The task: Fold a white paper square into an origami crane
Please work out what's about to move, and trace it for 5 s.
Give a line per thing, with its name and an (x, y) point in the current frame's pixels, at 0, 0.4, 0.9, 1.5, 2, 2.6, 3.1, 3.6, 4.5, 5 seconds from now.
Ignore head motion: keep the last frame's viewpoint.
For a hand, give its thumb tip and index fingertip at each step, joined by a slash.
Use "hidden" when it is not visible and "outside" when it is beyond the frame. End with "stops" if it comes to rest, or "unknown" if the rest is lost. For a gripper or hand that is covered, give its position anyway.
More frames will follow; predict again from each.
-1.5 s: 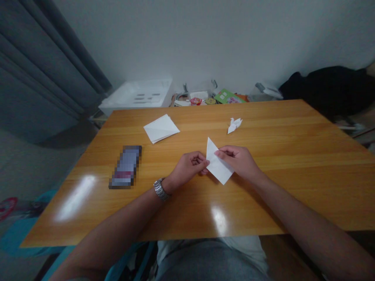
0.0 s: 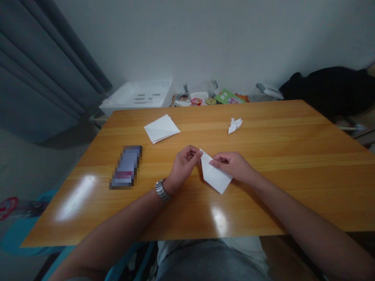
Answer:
partly folded white origami paper: (215, 173) (215, 174) (216, 162) (216, 156) (211, 157) (209, 159) stops
left hand: (203, 152)/(200, 156) (202, 149)/(199, 154) (210, 161)/(207, 162) (205, 158)/(207, 157) (203, 161)/(207, 158) (203, 166)/(207, 159) (208, 174)/(210, 165) (208, 174)/(208, 158) (205, 168)/(206, 159) (204, 167)/(206, 159)
right hand: (211, 163)/(211, 167) (210, 164)/(210, 167) (216, 154)/(215, 156) (217, 156)/(214, 155) (218, 158)/(213, 159) (217, 161)/(210, 158) (216, 162)/(211, 157) (218, 160)/(213, 160) (218, 166)/(210, 159) (217, 165)/(213, 165)

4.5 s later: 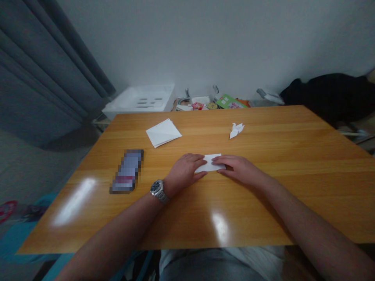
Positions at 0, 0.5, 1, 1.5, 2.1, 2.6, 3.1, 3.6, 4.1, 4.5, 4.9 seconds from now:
left hand: (206, 173)/(207, 164) (206, 172)/(207, 164) (207, 174)/(207, 164) (205, 165)/(206, 163) (207, 170)/(209, 164) (207, 174)/(208, 164) (208, 172)/(207, 165) (208, 172)/(208, 167) (212, 182)/(217, 174) stops
right hand: (220, 170)/(211, 164) (219, 170)/(214, 170) (218, 170)/(214, 170) (216, 168)/(214, 165) (219, 160)/(215, 157) (220, 165)/(215, 163) (219, 176)/(213, 170) (222, 171)/(218, 170) (221, 163)/(220, 161) stops

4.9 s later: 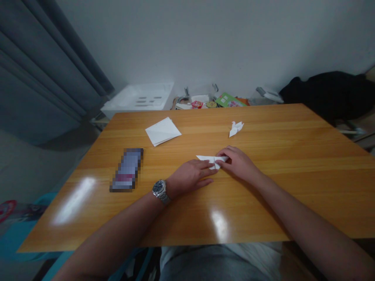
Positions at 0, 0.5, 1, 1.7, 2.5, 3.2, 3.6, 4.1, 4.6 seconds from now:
partly folded white origami paper: (213, 162) (213, 161) (212, 162) (212, 161) (206, 155) stops
left hand: (212, 181)/(218, 171) (212, 181)/(216, 174) (211, 180)/(216, 173) (212, 182)/(218, 171) (209, 178)/(212, 164) stops
right hand: (218, 161)/(219, 159) (217, 160)/(218, 158) (217, 160)/(218, 158) (216, 160)/(217, 157) (218, 164)/(211, 154) (218, 170)/(210, 160) (219, 170)/(211, 158) (219, 169)/(211, 156) (221, 164)/(215, 152)

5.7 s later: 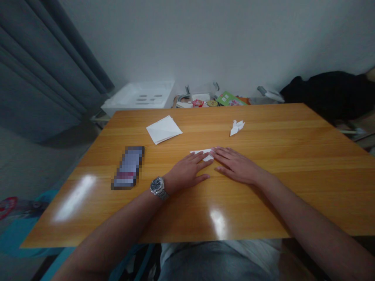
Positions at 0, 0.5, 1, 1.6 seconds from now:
right hand: (218, 169)/(211, 153) (219, 167)/(212, 154) (226, 155)/(221, 143) (215, 168)/(209, 153)

